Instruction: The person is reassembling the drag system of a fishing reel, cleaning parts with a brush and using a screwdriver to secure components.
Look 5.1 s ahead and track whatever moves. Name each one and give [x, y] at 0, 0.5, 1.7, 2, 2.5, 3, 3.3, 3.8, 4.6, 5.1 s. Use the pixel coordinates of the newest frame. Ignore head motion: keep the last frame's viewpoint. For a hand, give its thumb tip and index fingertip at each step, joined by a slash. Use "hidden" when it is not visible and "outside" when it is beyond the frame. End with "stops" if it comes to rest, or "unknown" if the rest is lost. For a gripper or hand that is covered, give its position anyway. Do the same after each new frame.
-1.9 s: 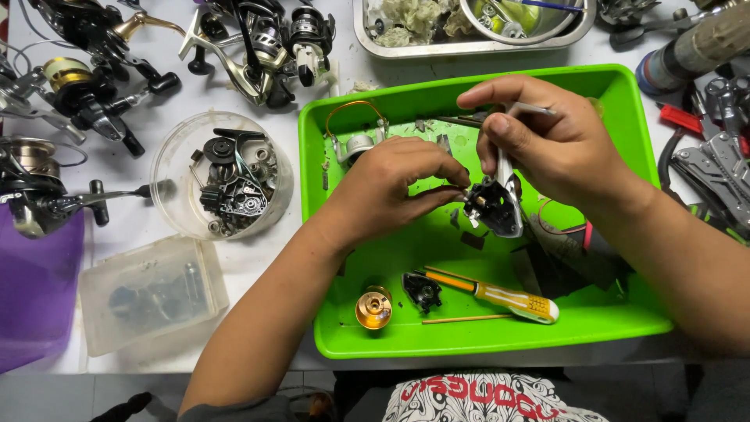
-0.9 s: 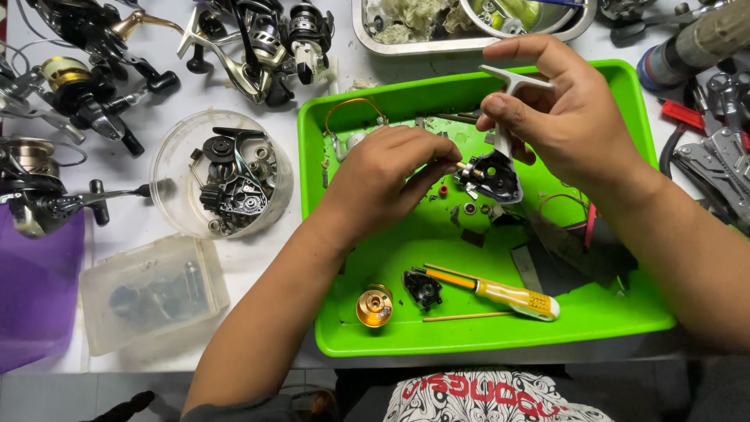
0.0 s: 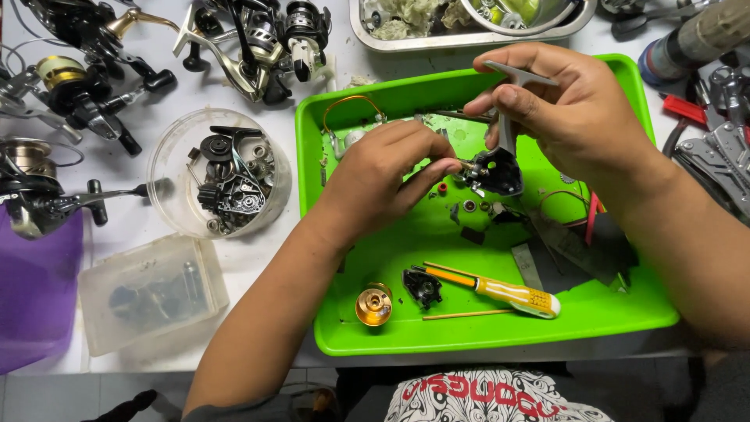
silver and black fishing reel body: [497, 165] [498, 168] [497, 168] [495, 139] [463, 136] [392, 118] [378, 114] [383, 123] [465, 104] [452, 114]
left hand: [457, 165]/[445, 162] [461, 170]/[447, 165] [462, 175]/[457, 169] [438, 140]/[461, 101] [448, 171]/[471, 91] [403, 147]/[387, 77] [391, 144]/[365, 74] [393, 150]/[365, 80] [474, 145]/[460, 52] [460, 151]/[444, 70]
right hand: [498, 96]/[483, 64] [496, 97]/[479, 71] [500, 103]/[480, 69] [523, 63]/[505, 15] [489, 38]/[468, 14] [461, 103]/[466, 101] [432, 194]/[423, 185] [423, 190]/[423, 181] [520, 102]/[520, 82] [490, 122]/[488, 106]

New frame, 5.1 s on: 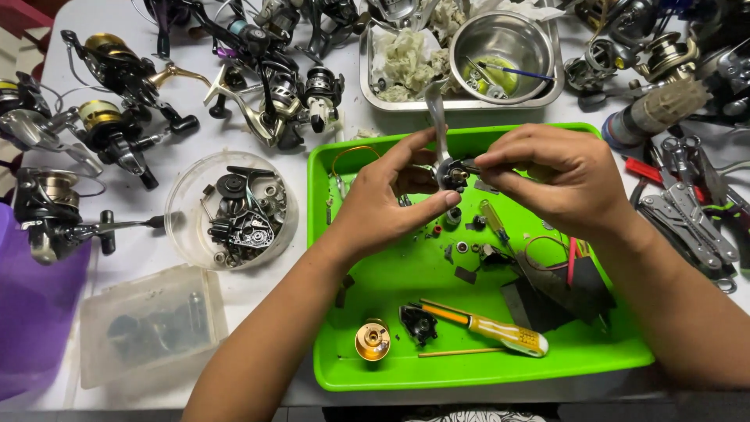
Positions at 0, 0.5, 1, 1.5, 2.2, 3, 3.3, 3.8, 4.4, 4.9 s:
silver and black fishing reel body: [449, 169] [446, 170] [448, 174] [448, 174] [448, 177] [428, 158] [415, 152] [389, 146] [394, 155] [403, 164]
yellow-handled screwdriver with orange shaft: [486, 327] [486, 327] [486, 327] [486, 327] [486, 327] [486, 327] [486, 327] [492, 325] [561, 212] [547, 166]
left hand: [455, 200]/[442, 132] [456, 202]/[440, 133] [456, 205]/[442, 135] [456, 205]/[442, 137] [458, 206]/[443, 142] [441, 185]/[421, 124] [430, 175]/[400, 128] [413, 163]/[377, 105] [423, 167]/[403, 136] [431, 171]/[422, 139]
right hand: [481, 176]/[479, 164] [469, 188]/[471, 168] [473, 194]/[473, 176] [473, 190]/[468, 175] [474, 188]/[473, 176] [533, 161]/[528, 124] [519, 302]/[510, 283] [510, 338]/[480, 302] [578, 229]/[554, 199] [547, 180]/[552, 145]

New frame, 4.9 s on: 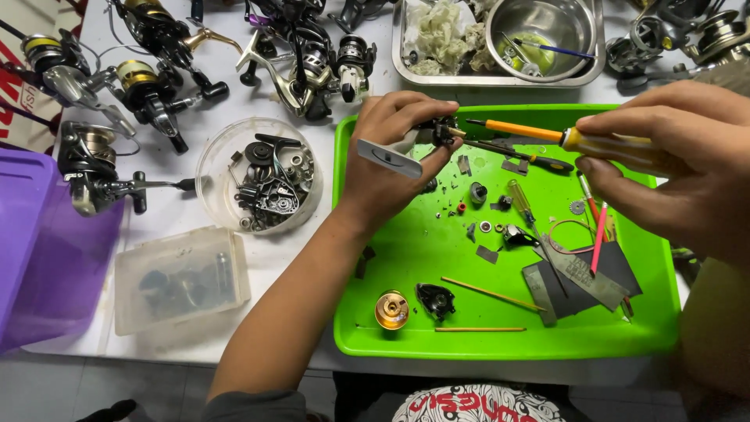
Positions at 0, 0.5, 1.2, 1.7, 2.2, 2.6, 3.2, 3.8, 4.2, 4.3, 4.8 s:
yellow-handled screwdriver with orange shaft: [580, 141] [570, 145] [568, 145] [564, 147] [558, 150] [556, 149] [551, 147] stops
left hand: [459, 142]/[453, 108] [455, 141]/[453, 111] [447, 142]/[454, 114] [448, 143]/[452, 115] [444, 142]/[451, 113] stops
right hand: [579, 155]/[589, 118] [570, 154]/[576, 127] [571, 151]/[574, 128] [548, 162]/[574, 131] [543, 173]/[562, 134] [550, 171]/[564, 134] [546, 164]/[558, 145] [543, 156]/[562, 143] [544, 157]/[556, 146] [536, 174]/[555, 138] [540, 158]/[556, 141]

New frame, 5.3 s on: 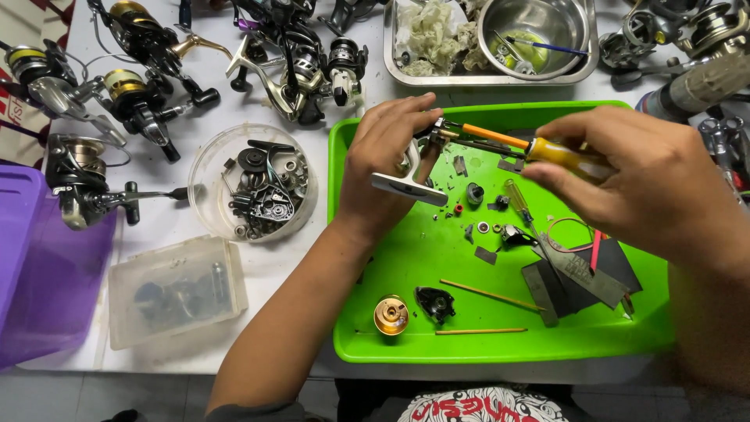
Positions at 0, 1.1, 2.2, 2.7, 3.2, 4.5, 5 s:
silver and black fishing reel body: [423, 140] [425, 140] [430, 147] [433, 150] [416, 131] [398, 113] [407, 124]
yellow-handled screwdriver with orange shaft: [545, 150] [548, 152] [554, 154] [557, 156] [572, 163] [447, 222] [533, 136]
left hand: [440, 142]/[439, 113] [441, 144]/[442, 117] [414, 139]/[445, 115] [414, 133]/[447, 117] [433, 137]/[430, 102] [425, 123]/[409, 97] [437, 140]/[426, 104]
right hand: [532, 174]/[551, 137] [541, 170]/[559, 143] [536, 178]/[553, 145] [540, 173]/[555, 151] [551, 181]/[563, 150] [447, 219]/[452, 217] [490, 151]/[482, 143]

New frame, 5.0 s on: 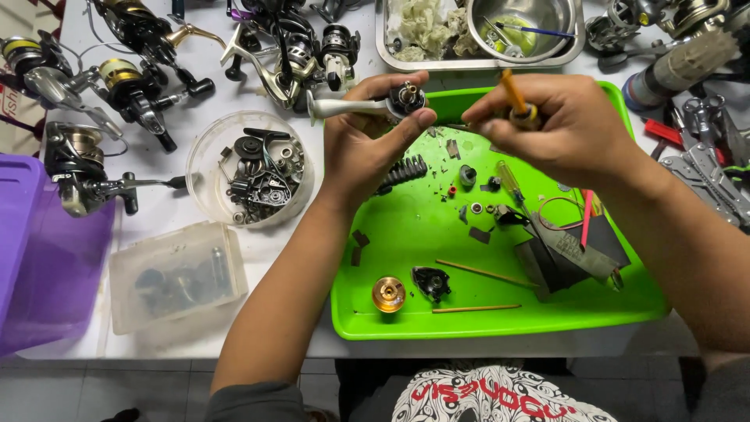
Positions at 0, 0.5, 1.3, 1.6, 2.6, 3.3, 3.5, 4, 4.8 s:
silver and black fishing reel body: [401, 103] [441, 143] [441, 147] [442, 148] [403, 110] [408, 114] [408, 117] [409, 119] [415, 119]
yellow-handled screwdriver with orange shaft: [523, 113] [530, 92] [524, 111] [527, 110] [528, 101] [521, 105] [523, 107] stops
left hand: [430, 118]/[418, 83] [462, 169]/[466, 119] [461, 176]/[468, 126] [461, 177]/[470, 122] [425, 129]/[424, 75] [431, 137]/[433, 80] [430, 137]/[433, 80] [433, 140]/[434, 80] [439, 140]/[434, 81]
right hand: [482, 129]/[474, 121] [488, 106]/[482, 98] [483, 121]/[475, 116] [482, 120]/[477, 113] [515, 122]/[511, 88] [513, 124]/[502, 91] [512, 124]/[502, 89] [510, 126]/[503, 89] [509, 130]/[518, 97]

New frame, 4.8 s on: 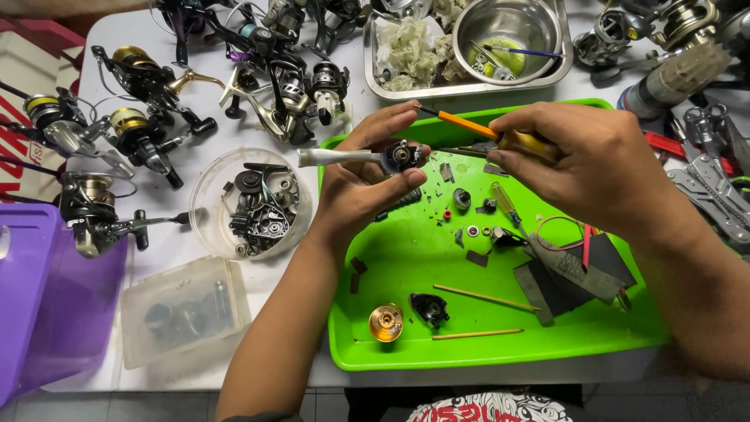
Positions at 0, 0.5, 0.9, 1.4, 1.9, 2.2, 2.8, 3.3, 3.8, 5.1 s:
yellow-handled screwdriver with orange shaft: [509, 138] [557, 136] [532, 158] [529, 158] [531, 163] [528, 165] [525, 162] [527, 158] [525, 160] [521, 159]
left hand: [421, 175]/[412, 119] [427, 159]/[407, 120] [434, 160]/[416, 125] [435, 160]/[420, 129] [429, 154]/[424, 127] [428, 155]/[425, 126] [427, 157]/[424, 129] [427, 157]/[420, 123] [426, 159]/[422, 130] [425, 158]/[421, 131]
right hand: [492, 159]/[499, 127] [537, 154]/[542, 122] [519, 165]/[515, 147] [519, 164]/[512, 147] [522, 166]/[530, 152] [517, 184]/[518, 145] [518, 177]/[529, 154] [524, 176]/[528, 143] [516, 183]/[525, 147] [518, 174]/[530, 153]

